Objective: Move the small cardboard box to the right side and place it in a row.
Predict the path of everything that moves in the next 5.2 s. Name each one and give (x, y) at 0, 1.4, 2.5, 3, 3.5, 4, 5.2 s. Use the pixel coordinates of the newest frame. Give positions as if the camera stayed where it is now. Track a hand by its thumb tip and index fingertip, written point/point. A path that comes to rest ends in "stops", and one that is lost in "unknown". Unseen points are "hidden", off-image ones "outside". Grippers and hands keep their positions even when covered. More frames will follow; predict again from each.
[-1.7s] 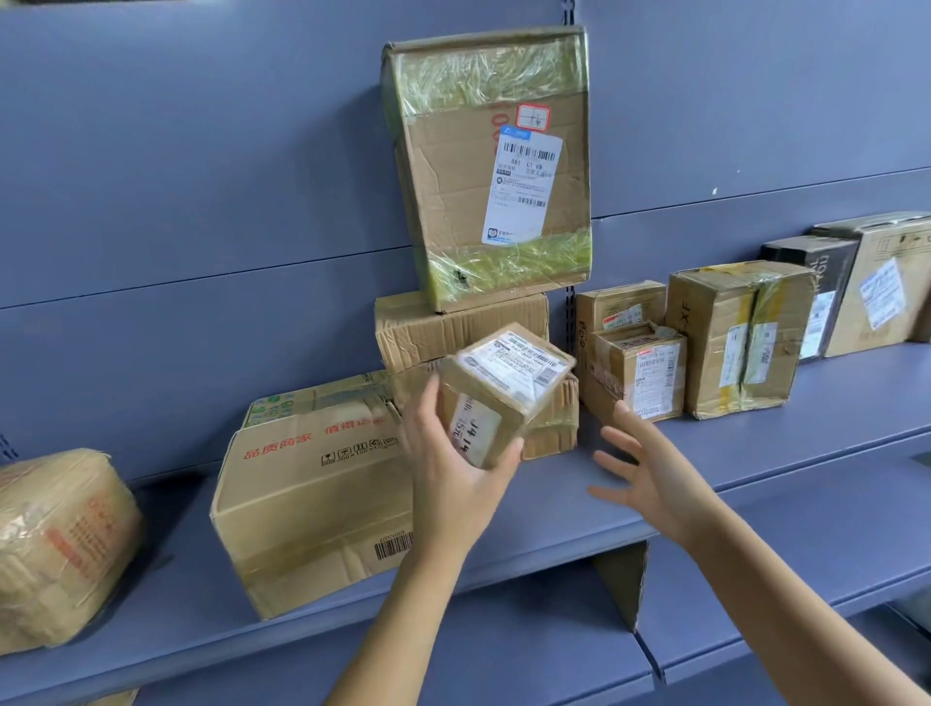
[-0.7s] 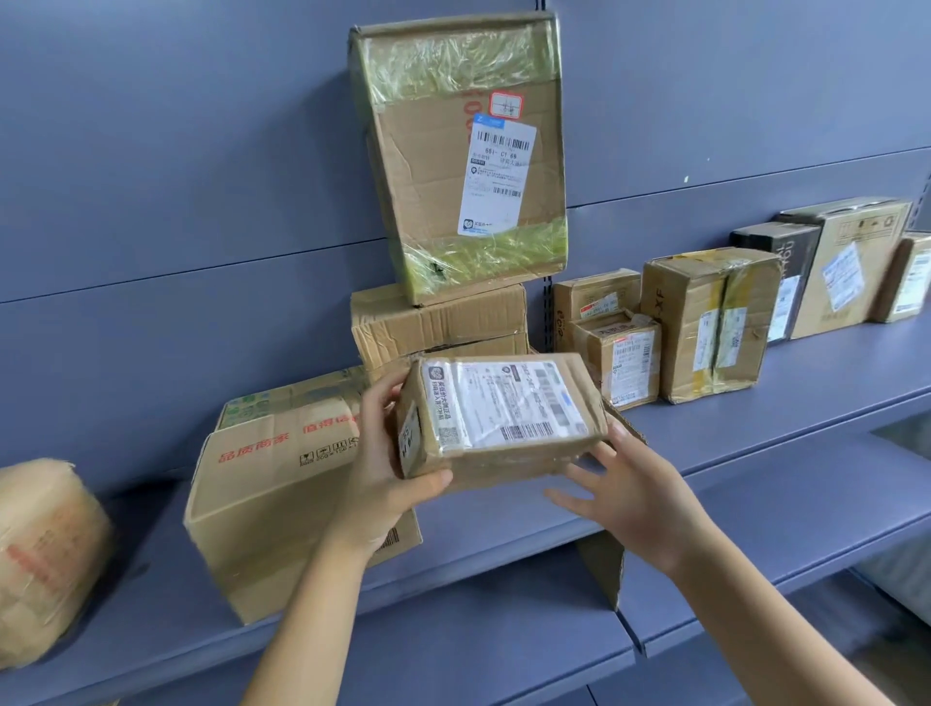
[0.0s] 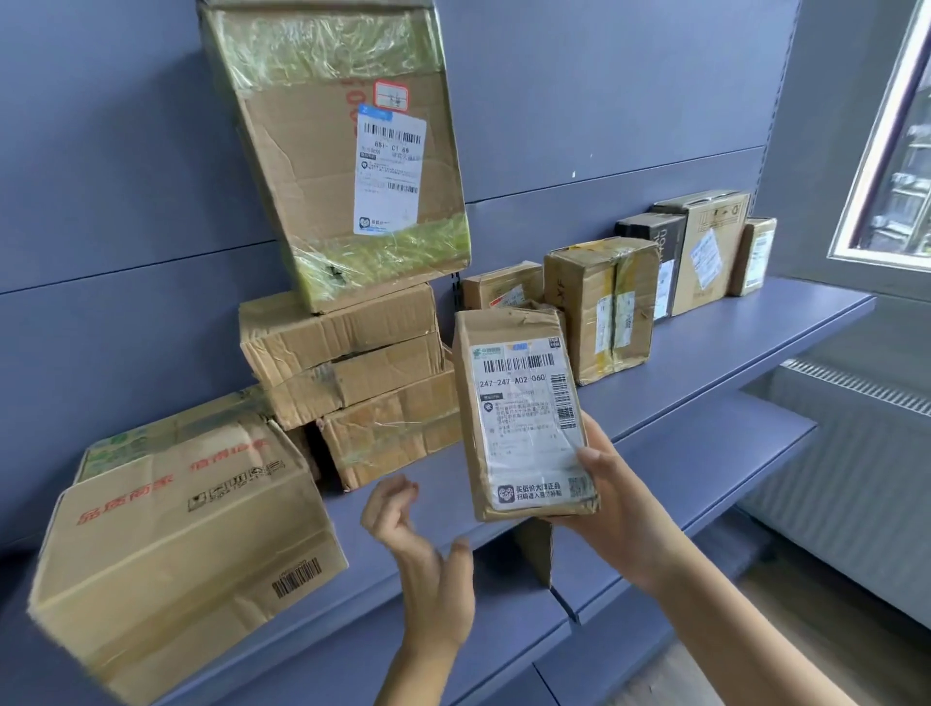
small cardboard box with white label: (524, 412) outside (736, 280) (749, 284) (747, 284) (696, 291) (671, 292)
left hand: (454, 530)/(429, 479) (911, 307)/(919, 321) (721, 301)/(718, 297) (742, 300)/(723, 299) (731, 301)/(744, 293) (706, 318)/(678, 310) (668, 328)/(669, 317)
right hand: (558, 453)/(532, 399) outside (748, 302)/(711, 288) (755, 306)/(733, 285) (753, 313)/(732, 305) (708, 331)/(691, 317) (689, 328)/(684, 319)

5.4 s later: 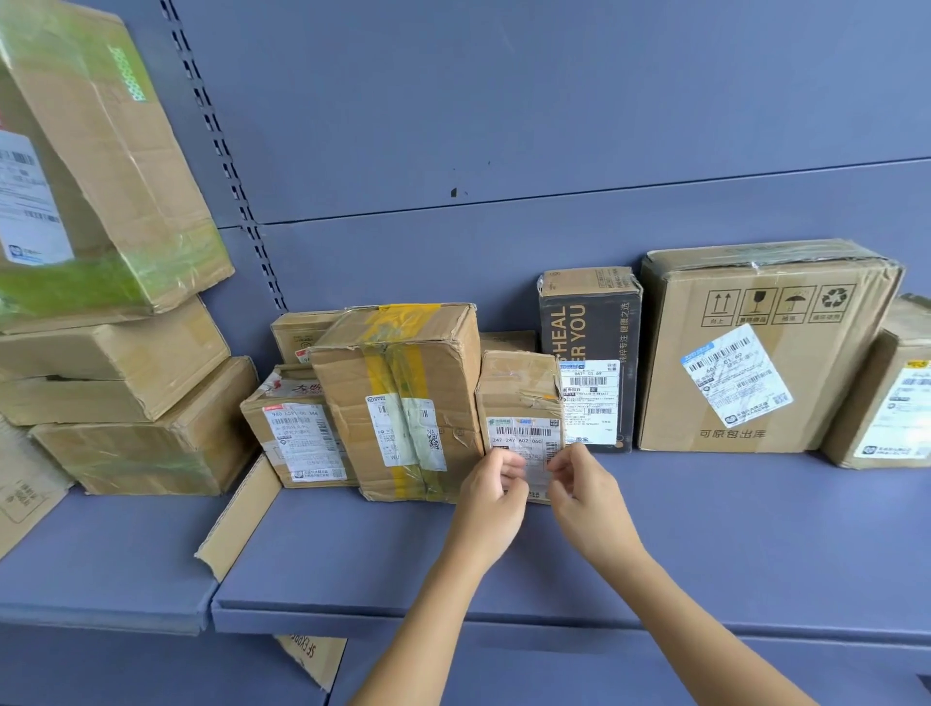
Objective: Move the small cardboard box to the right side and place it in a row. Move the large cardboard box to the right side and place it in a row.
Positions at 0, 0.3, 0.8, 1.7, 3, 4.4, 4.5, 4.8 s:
large cardboard box with green tape: (96, 163) (96, 163) (96, 163) (96, 163) (96, 163) (96, 158) (31, 121) outside
left hand: (515, 479)/(529, 463) (514, 474)/(526, 462) (511, 469)/(525, 475) (323, 496)/(326, 468) outside outside outside outside
right hand: (559, 484)/(551, 475) (552, 480)/(553, 474) (553, 520)/(534, 510) (376, 537)/(371, 471) outside outside/(17, 151) outside outside

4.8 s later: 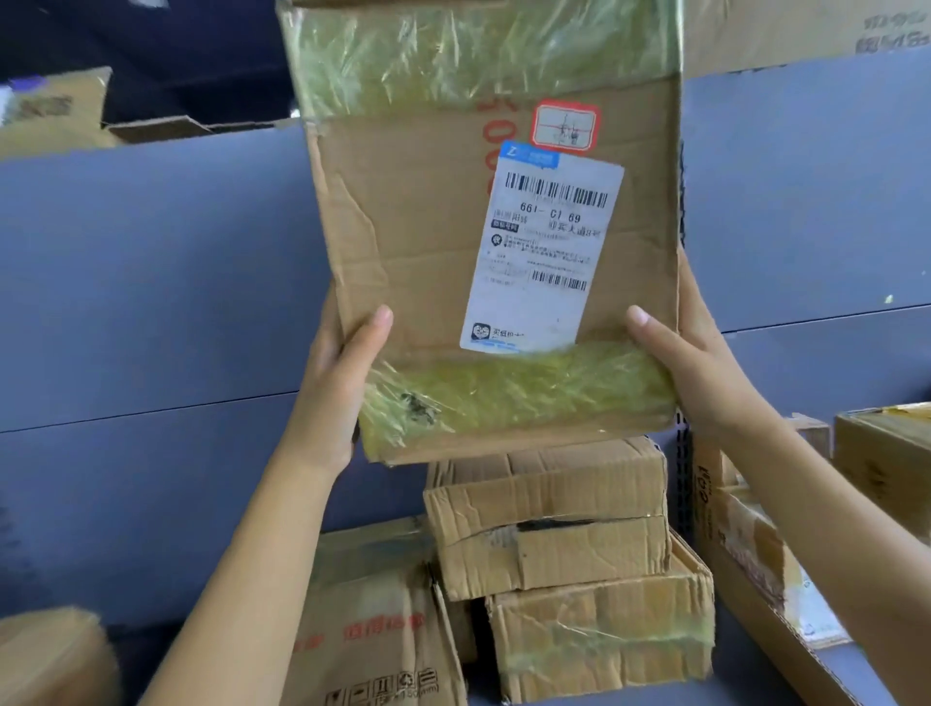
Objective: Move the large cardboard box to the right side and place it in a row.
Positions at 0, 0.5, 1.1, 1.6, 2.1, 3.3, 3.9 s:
large cardboard box with green tape: (495, 218) (362, 312) (225, 350) (202, 449) (543, 599) hidden hidden
left hand: (400, 306)/(389, 266) (192, 425)/(212, 373) outside outside unknown
right hand: (617, 311)/(632, 229) (474, 370)/(473, 292) (334, 425)/(300, 348) (316, 520)/(243, 440) unknown

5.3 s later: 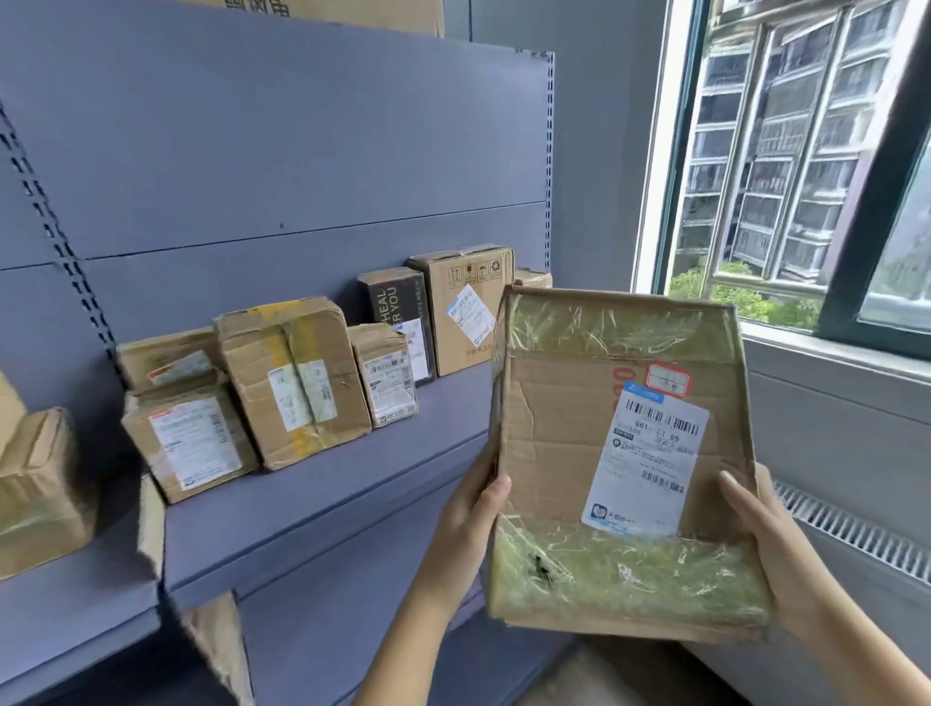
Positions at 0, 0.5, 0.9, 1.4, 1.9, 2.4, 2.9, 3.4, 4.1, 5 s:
large cardboard box with green tape: (626, 463) (530, 317) (524, 321) (543, 318) (542, 294) (518, 311) (488, 303) (485, 302) (497, 306) (497, 306)
left hand: (511, 466)/(508, 433) (452, 348)/(449, 327) (456, 362)/(446, 343) (462, 369)/(450, 357) (458, 359)/(446, 345) (444, 369)/(431, 355) (436, 366)/(429, 382) (432, 366)/(429, 384) (470, 384)/(440, 346) (429, 399)/(388, 374)
right hand: (731, 494)/(701, 452) (595, 328)/(592, 307) (565, 340)/(560, 317) (569, 348)/(564, 329) (572, 320)/(567, 302) (556, 333)/(548, 324) (527, 338)/(525, 337) (517, 339)/(518, 344) (514, 373)/(513, 335) (427, 389)/(418, 354)

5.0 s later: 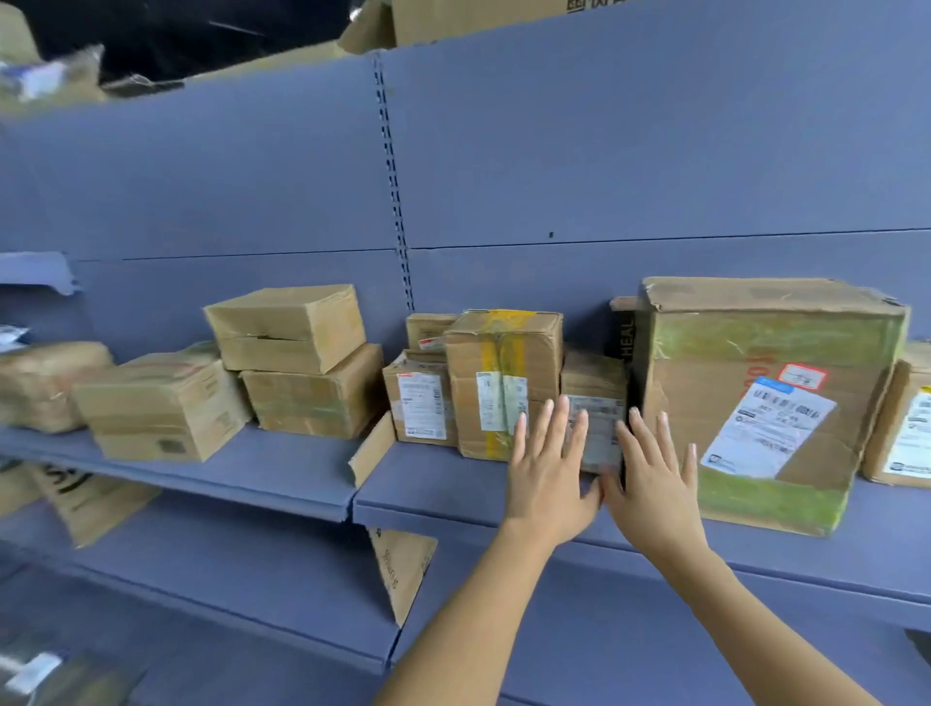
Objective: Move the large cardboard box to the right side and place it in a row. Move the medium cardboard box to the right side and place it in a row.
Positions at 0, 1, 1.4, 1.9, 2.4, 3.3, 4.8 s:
medium flat creased cardboard box: (287, 329) (287, 329) (287, 329) (287, 329) (308, 335) (306, 333) (261, 326)
left hand: (597, 477)/(570, 423) (162, 464)/(150, 434) (157, 378)/(159, 346) (205, 329)/(200, 304) (213, 340)/(225, 341) (199, 350)/(215, 341) (97, 317)/(174, 323)
right hand: (606, 463)/(618, 416) (206, 447)/(220, 410) (194, 361)/(201, 337) (226, 318)/(229, 298) (215, 320)/(220, 293) (206, 324)/(222, 302) (241, 271)/(262, 276)

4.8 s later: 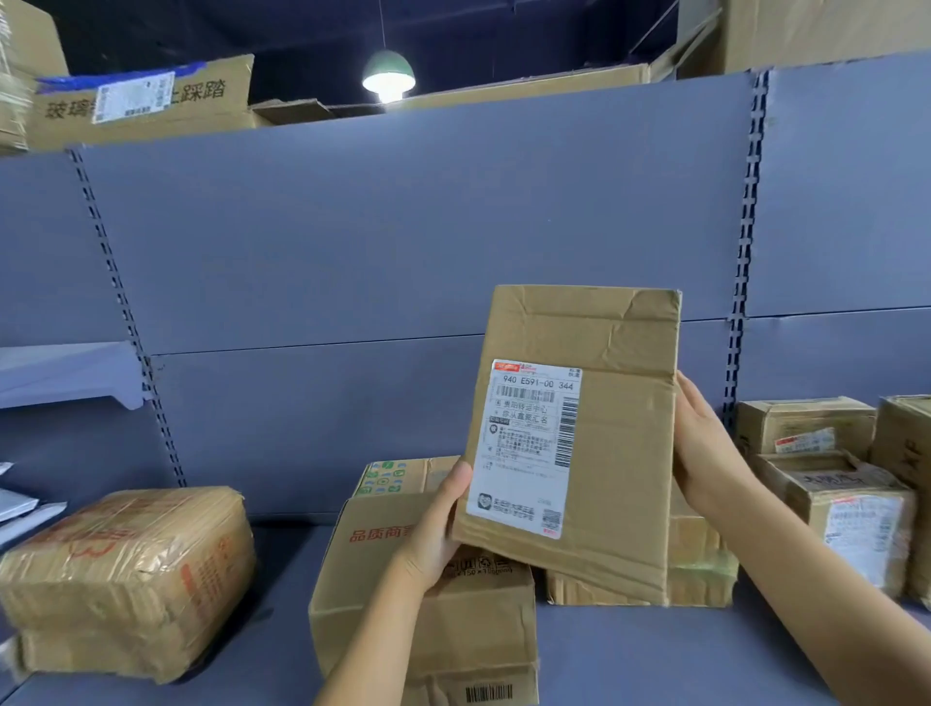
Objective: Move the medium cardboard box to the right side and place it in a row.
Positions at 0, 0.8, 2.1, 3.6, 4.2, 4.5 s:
medium flat creased cardboard box: (573, 440) (637, 404) outside hidden hidden hidden
left hand: (485, 472)/(509, 456) (450, 451)/(479, 436) (739, 629)/(740, 609) unknown
right hand: (662, 363)/(634, 367) (708, 474)/(680, 425) outside unknown

